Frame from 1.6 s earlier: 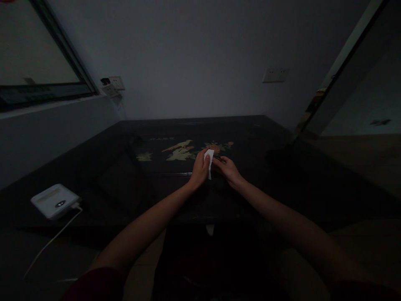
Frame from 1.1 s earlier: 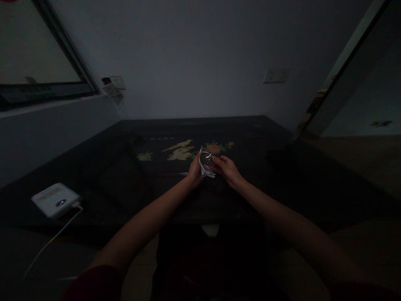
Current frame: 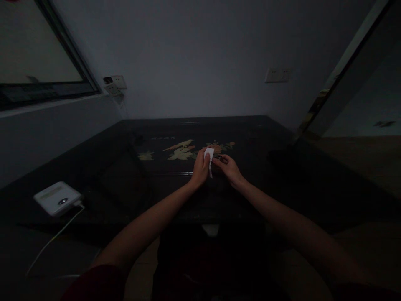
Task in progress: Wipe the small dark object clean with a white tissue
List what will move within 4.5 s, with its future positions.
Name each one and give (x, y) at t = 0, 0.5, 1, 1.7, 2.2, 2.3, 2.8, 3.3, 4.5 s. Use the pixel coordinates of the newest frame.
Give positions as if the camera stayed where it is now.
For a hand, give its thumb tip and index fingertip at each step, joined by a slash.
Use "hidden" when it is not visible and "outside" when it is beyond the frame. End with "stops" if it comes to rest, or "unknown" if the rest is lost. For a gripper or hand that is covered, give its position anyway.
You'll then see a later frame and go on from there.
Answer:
white tissue: (210, 158) (206, 166) (210, 158) (206, 166) (209, 169) (210, 168) (210, 167) (222, 155) (228, 155)
small dark glass cup: (216, 161) (211, 161) (216, 161) (211, 161) (213, 159) (215, 159) (222, 157) (230, 156) (235, 155)
left hand: (209, 153)/(210, 149) (203, 151)/(211, 152) (210, 153)/(211, 150) (204, 149)/(210, 151) (207, 148)/(214, 153) (212, 151)/(214, 152) (208, 153)/(213, 151) (219, 164)/(226, 155) (224, 172)/(234, 158)
right hand: (212, 159)/(216, 157) (212, 158)/(214, 157) (212, 160)/(215, 158) (212, 159)/(215, 158) (215, 157)/(218, 155) (216, 156)/(219, 153) (230, 148)/(226, 150) (239, 145)/(227, 149) (243, 145)/(231, 149)

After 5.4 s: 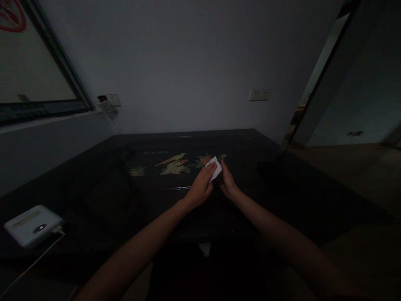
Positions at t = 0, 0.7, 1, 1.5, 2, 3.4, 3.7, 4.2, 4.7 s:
white tissue: (215, 168) (212, 169) (212, 170) (216, 169) (219, 175) (217, 177) (218, 176) (212, 170) (209, 171)
small dark glass cup: (220, 176) (219, 171) (221, 169) (224, 168) hidden (221, 168) (220, 170) (217, 174) (219, 170)
left hand: (210, 184)/(219, 166) (208, 181)/(216, 165) (208, 181)/(217, 167) (211, 181)/(221, 171) (215, 190)/(225, 171) (212, 185)/(223, 174) (214, 187)/(223, 171) (208, 179)/(215, 164) (206, 177)/(215, 168)
right hand: (221, 161)/(214, 164) (225, 161)/(216, 162) (228, 158)/(220, 161) (231, 157)/(222, 161) (223, 160)/(217, 165) (228, 158)/(219, 162) (221, 160)/(215, 165) (220, 162)/(213, 165) (227, 159)/(219, 161)

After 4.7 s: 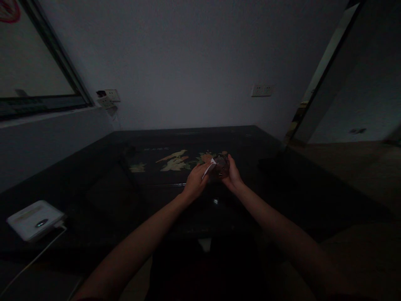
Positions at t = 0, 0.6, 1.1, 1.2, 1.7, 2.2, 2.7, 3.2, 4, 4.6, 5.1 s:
white tissue: (210, 167) (219, 172) (216, 170) (215, 170) (215, 169) (221, 174) (218, 170) (215, 166) (220, 173) (215, 167) (218, 173)
left hand: (207, 173)/(215, 164) (214, 180)/(224, 171) (216, 181)/(220, 164) (216, 180)/(219, 164) (212, 177)/(218, 167) (215, 181)/(224, 171) (218, 184)/(222, 164) (214, 180)/(218, 164) (213, 184)/(225, 169) (212, 180)/(219, 164) (214, 182)/(222, 169)

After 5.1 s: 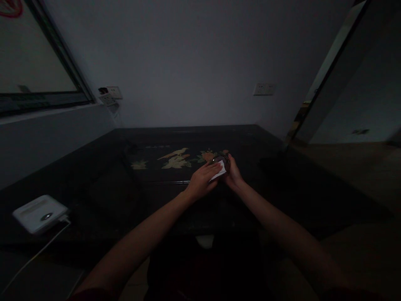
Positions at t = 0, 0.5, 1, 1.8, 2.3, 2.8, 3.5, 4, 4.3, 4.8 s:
white tissue: (219, 171) (216, 169) (218, 168) (221, 170) (218, 167) (211, 166) (219, 170) (214, 167) (212, 165) (216, 166)
small dark glass cup: (222, 162) (224, 164) (225, 166) (225, 164) (225, 163) (220, 168) (224, 162) (224, 164) (220, 167) (221, 171)
left hand: (215, 180)/(224, 167) (215, 179)/(220, 163) (218, 179)/(222, 163) (218, 184)/(225, 164) (213, 179)/(222, 166) (210, 175)/(215, 159) (215, 181)/(227, 167) (211, 177)/(218, 164) (210, 174)/(216, 161) (213, 176)/(224, 163)

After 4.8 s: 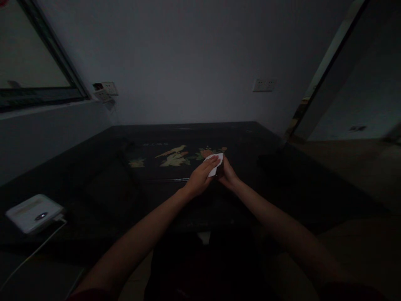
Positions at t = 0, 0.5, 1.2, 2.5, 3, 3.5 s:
small dark glass cup: (220, 169) (223, 160) (218, 165) (227, 160) (220, 163) (216, 169)
left hand: (212, 174)/(222, 160) (212, 178)/(223, 165) (208, 171)/(215, 156) (214, 176)/(222, 161) (211, 168)/(214, 156) (211, 169)/(217, 157)
right hand: (221, 155)/(213, 158) (230, 151)/(219, 154) (221, 156)/(212, 158) (233, 153)/(224, 152) (227, 154)/(217, 154) (217, 157)/(211, 160)

